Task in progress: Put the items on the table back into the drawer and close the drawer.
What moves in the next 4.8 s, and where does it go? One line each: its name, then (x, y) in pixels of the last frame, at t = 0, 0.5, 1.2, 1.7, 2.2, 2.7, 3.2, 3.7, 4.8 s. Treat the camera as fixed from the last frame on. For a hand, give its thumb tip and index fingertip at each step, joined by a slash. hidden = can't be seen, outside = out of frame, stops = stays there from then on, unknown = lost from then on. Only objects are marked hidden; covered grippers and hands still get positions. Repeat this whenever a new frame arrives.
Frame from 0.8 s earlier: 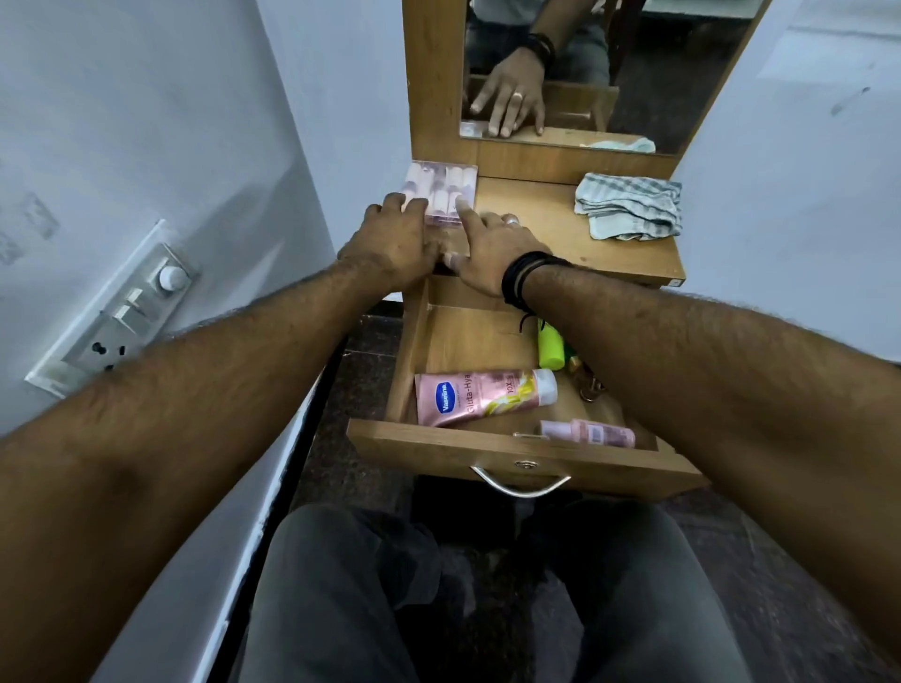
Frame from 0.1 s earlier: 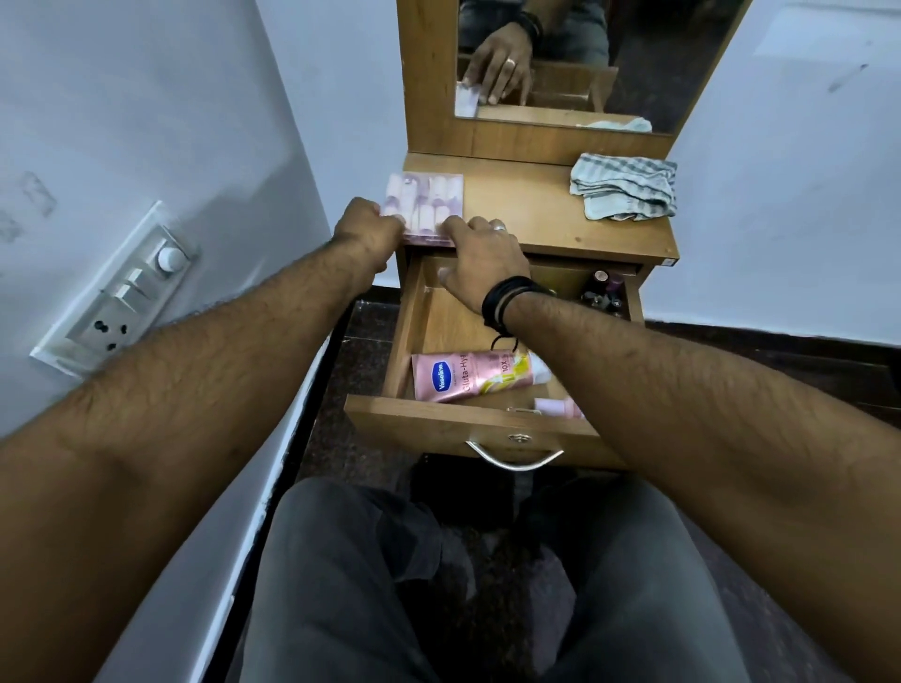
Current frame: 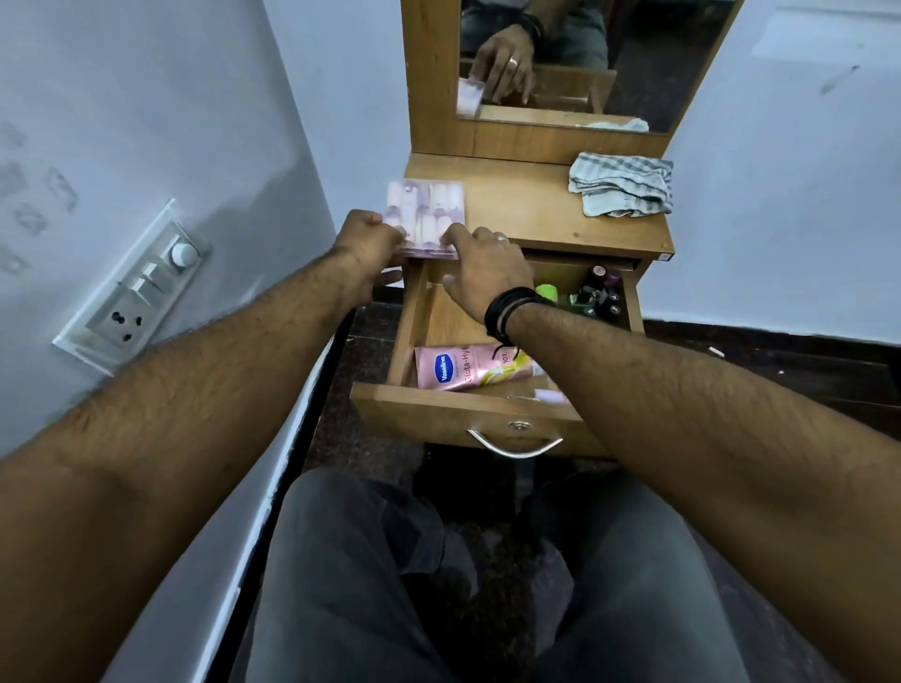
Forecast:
clear box of pink cosmetics: (425, 215) (446, 281) (464, 304) (459, 305) (459, 303) (456, 282) stops
wooden drawer with metal handle: (517, 421) (517, 421) (517, 421) (517, 421) (517, 421) (517, 421) (518, 411) (516, 403) (517, 330)
left hand: (400, 230)/(395, 225) (419, 279)/(421, 300) (437, 333)/(431, 307) (432, 344)/(426, 322) (457, 340)/(436, 317) (491, 394)/(474, 374) (492, 543)/(518, 458) (481, 520)/(502, 435) (484, 433)/(505, 353)
right hand: (448, 276)/(450, 240) (471, 316)/(470, 292) (498, 324)/(486, 312) (486, 335)/(478, 323) (476, 334)/(478, 314) (513, 386)/(519, 380) (541, 520)/(553, 454) (543, 506)/(544, 442) (534, 406)/(539, 354)

